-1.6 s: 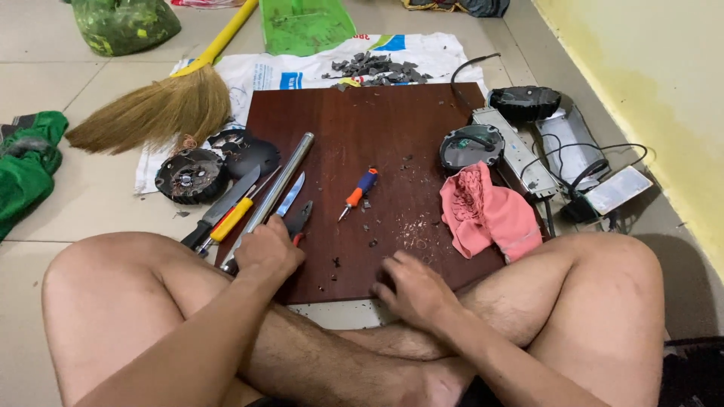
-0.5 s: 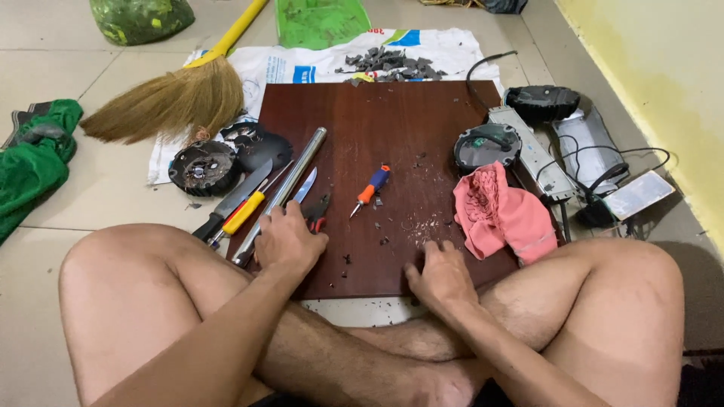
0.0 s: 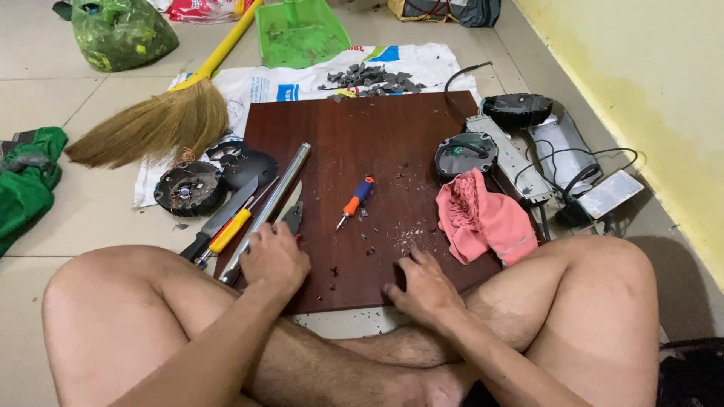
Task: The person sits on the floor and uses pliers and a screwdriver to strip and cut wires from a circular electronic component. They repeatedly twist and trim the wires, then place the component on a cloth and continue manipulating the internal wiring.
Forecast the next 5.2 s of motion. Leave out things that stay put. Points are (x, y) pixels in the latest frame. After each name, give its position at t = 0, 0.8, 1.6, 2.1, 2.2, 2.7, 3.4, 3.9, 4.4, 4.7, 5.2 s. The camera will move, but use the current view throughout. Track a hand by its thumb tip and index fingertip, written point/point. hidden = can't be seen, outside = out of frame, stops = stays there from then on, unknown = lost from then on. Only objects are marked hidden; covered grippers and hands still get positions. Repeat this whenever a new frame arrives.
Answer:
round housing with circuit board and black cable: (466, 156) (466, 156) (473, 159) (415, 206) (416, 209) (418, 213) (417, 212) (416, 233) (425, 235) (423, 239) (419, 243)
long blue-handled screwdriver: (204, 259) (204, 259) (204, 259) (204, 259) (204, 259) (209, 239) (216, 213) (338, 250) (359, 273) (370, 265) (379, 263)
pink cloth: (484, 219) (522, 202) (502, 241) stops
left hand: (297, 251)/(282, 238) (373, 279)/(365, 249) (310, 238)/(292, 231) (307, 245)/(283, 235) (305, 246)/(282, 237) (231, 249)/(216, 243) (219, 234)/(210, 236) (339, 270)/(342, 252) (354, 277)/(367, 272) stops
right hand: (391, 289)/(400, 264) (483, 231)/(503, 230) (464, 172)/(468, 186) (444, 207)/(456, 211) (450, 216)/(457, 224) (460, 211)/(468, 217) (423, 216)/(448, 204) (414, 202)/(460, 194) (427, 258)/(453, 214) (418, 260)/(449, 216) (413, 262)/(438, 215)

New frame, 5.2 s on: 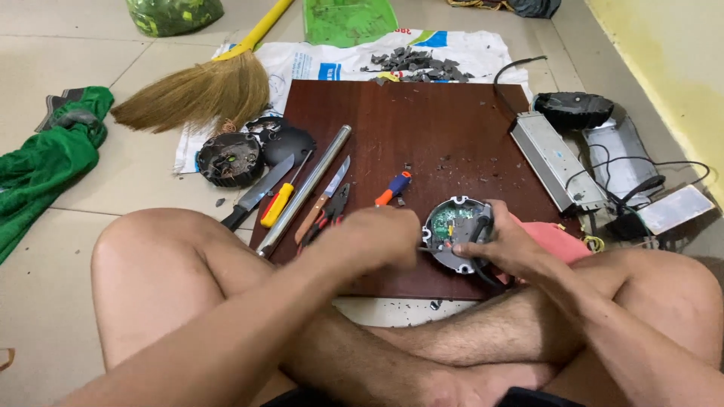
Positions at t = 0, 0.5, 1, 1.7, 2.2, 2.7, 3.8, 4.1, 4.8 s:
round housing with circuit board and black cable: (458, 233) (459, 232) (466, 216) (469, 221) (468, 229) (468, 229) (470, 223) (459, 235) (464, 232)
long blue-handled screwdriver: (421, 249) (425, 249) (430, 250) (431, 252) (423, 252) (419, 248) (439, 264) (429, 253) hidden
left hand: (394, 255)/(401, 256) (413, 254)/(408, 255) (424, 283)/(419, 277) (421, 291)/(424, 260) (407, 257)/(418, 255) (390, 251)/(406, 251) (433, 307)/(431, 270) (419, 266)/(425, 258) (418, 256)/(414, 253)
right hand: (448, 252)/(476, 207) (447, 255)/(476, 210) (466, 238)/(495, 200) (468, 242)/(500, 216) (459, 249)/(495, 213) (457, 251)/(493, 212) (466, 240)/(504, 217) (455, 254)/(490, 216) (458, 254)/(486, 216)

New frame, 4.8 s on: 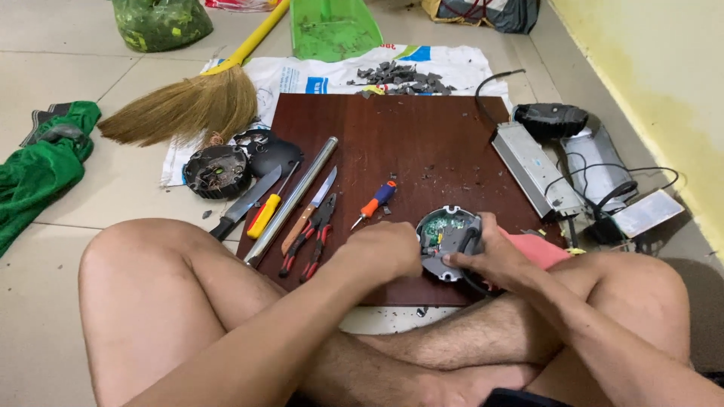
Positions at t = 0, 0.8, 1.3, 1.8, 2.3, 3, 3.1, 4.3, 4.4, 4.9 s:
round housing with circuit board and black cable: (449, 241) (453, 237) (448, 235) (449, 234) (463, 236) (469, 232) (470, 232) (477, 225) stops
red and black pliers: (313, 233) (313, 233) (313, 233) (313, 233) (313, 233) (313, 233) (301, 216) (396, 249) stops
long blue-handled screwdriver: hidden hidden (410, 263) (389, 262) (408, 248) (320, 283) stops
left hand: (403, 265)/(400, 262) (404, 274)/(399, 274) (401, 304)/(406, 270) (382, 295)/(393, 271) (398, 273)/(410, 257) (345, 257)/(336, 246) (330, 247)/(319, 227) (378, 277)/(382, 237) stops
right hand: (444, 263)/(470, 224) (447, 252)/(482, 227) (437, 249)/(485, 219) (436, 237)/(441, 230) (454, 226)/(454, 219) (462, 217)/(467, 208) (467, 204)/(470, 196) (447, 247)/(444, 246) stops

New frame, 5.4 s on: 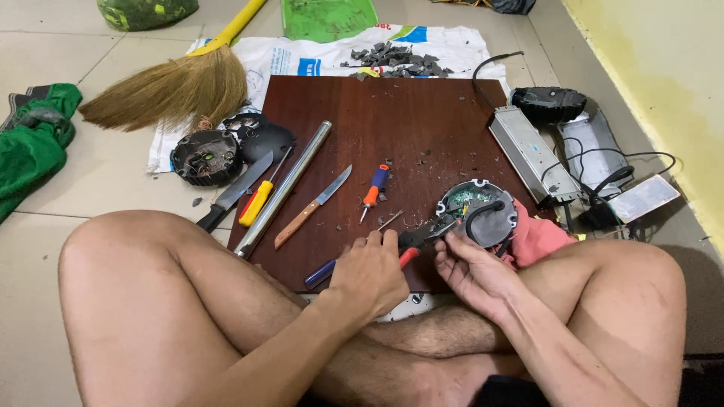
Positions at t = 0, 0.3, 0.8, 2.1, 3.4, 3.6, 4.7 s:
red and black pliers: (412, 243) (417, 225) (422, 227) (423, 228) (412, 247) stops
small dark wire-wound part: (448, 230) (434, 192) (437, 192) (438, 201) (443, 235) stops
left hand: (389, 273)/(388, 253) (405, 258)/(396, 249) (414, 264)/(404, 255) (412, 262)/(404, 258) (388, 280)/(386, 255) (387, 278)/(384, 255) (398, 278)/(386, 265)
right hand: (453, 234)/(450, 232) (416, 295)/(396, 258) (385, 312)/(367, 289) (408, 288)/(389, 286) (442, 244)/(448, 235) (437, 248)/(444, 236) (432, 250)/(439, 240)

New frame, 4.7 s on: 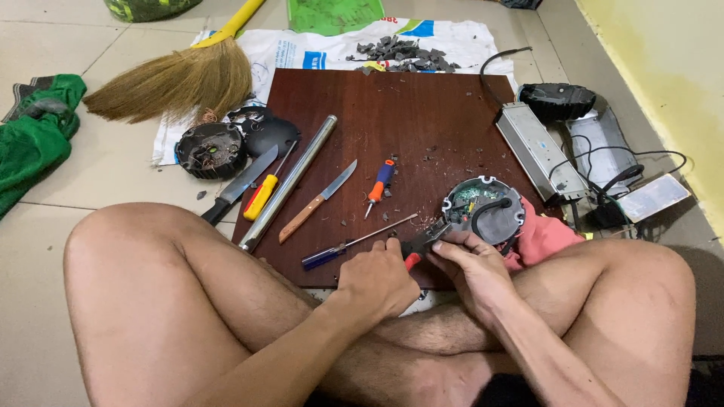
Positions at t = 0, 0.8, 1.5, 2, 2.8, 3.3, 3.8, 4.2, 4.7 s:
red and black pliers: (417, 248) (441, 233) (416, 229) (423, 253) (429, 246) (354, 198) (324, 225) stops
small dark wire-wound part: (441, 233) (456, 202) (444, 208) (453, 226) (461, 222) (447, 231) (437, 235) stops
left hand: (399, 274)/(387, 261) (432, 261)/(420, 249) (396, 258)/(389, 243) (420, 287)/(413, 299) (431, 281)/(425, 291) (345, 214)/(328, 209) (402, 231)/(400, 225) (429, 245)/(429, 234) (428, 231)/(429, 239)
right hand: (434, 246)/(441, 237) (397, 308)/(382, 278) (465, 229)/(444, 222) (447, 229)/(450, 235) (466, 224)/(473, 233) (457, 237)/(456, 229) (445, 240)/(442, 231) (446, 237)/(440, 236) (449, 233)/(445, 237)

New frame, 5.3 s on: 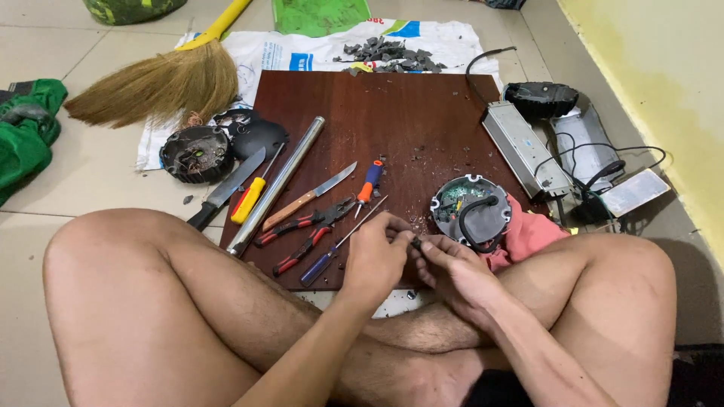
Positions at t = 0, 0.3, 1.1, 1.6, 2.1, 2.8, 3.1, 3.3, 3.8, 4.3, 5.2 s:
small dark wire-wound part: (416, 242) (418, 241) (416, 249) (420, 240) (440, 238) (420, 244) (416, 244) (417, 246) (410, 248) (408, 255) (398, 260)
left hand: (406, 238)/(409, 232) (409, 240)/(405, 231) (407, 250)/(396, 247) (412, 249)/(414, 240) (371, 221)/(368, 228) (412, 253)/(415, 245) (409, 255)/(413, 247) (409, 255)/(412, 246) (405, 253)/(407, 249) (402, 257)/(402, 258) (393, 256)/(399, 263)
right hand: (423, 239)/(418, 239) (424, 240)/(419, 240) (423, 245)/(423, 246) (428, 239)/(424, 242) (446, 234)/(444, 239) (426, 241)/(426, 247) (421, 246)/(422, 251) (423, 247)/(424, 250) (414, 248)/(414, 244) (412, 252)/(415, 242) (403, 256)/(397, 257)

